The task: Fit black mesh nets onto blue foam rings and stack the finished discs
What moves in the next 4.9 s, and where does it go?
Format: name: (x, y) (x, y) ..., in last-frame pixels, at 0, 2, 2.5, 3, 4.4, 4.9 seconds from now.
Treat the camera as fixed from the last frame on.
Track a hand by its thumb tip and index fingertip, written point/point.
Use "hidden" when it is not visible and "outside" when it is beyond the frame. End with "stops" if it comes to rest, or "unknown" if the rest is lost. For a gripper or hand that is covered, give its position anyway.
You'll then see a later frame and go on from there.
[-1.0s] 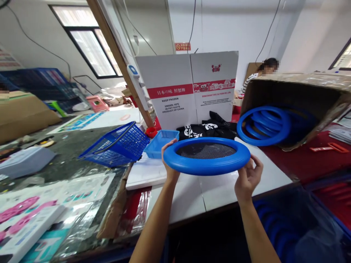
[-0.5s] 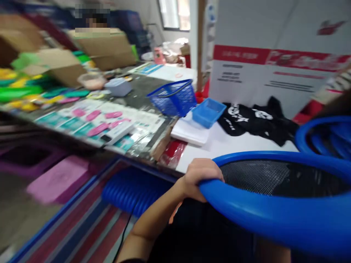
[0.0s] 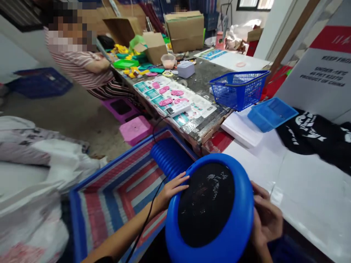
blue ring disc with black mesh: (210, 207) hidden (166, 209) (163, 211) hidden (164, 208)
right hand: (249, 205)/(254, 200) (209, 183)/(212, 185) (208, 183)/(212, 185) (208, 182)/(211, 184) (203, 182)/(203, 180) (203, 182)/(203, 180)

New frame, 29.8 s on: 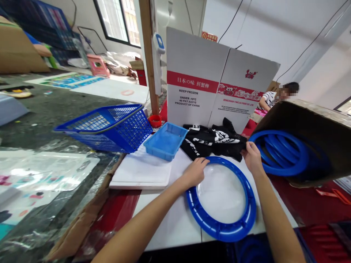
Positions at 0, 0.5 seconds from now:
black mesh net with white print: (222, 142) (240, 163)
left hand: (200, 170)/(210, 164) (213, 165)/(212, 159)
right hand: (247, 143)/(246, 147) (263, 174)/(259, 174)

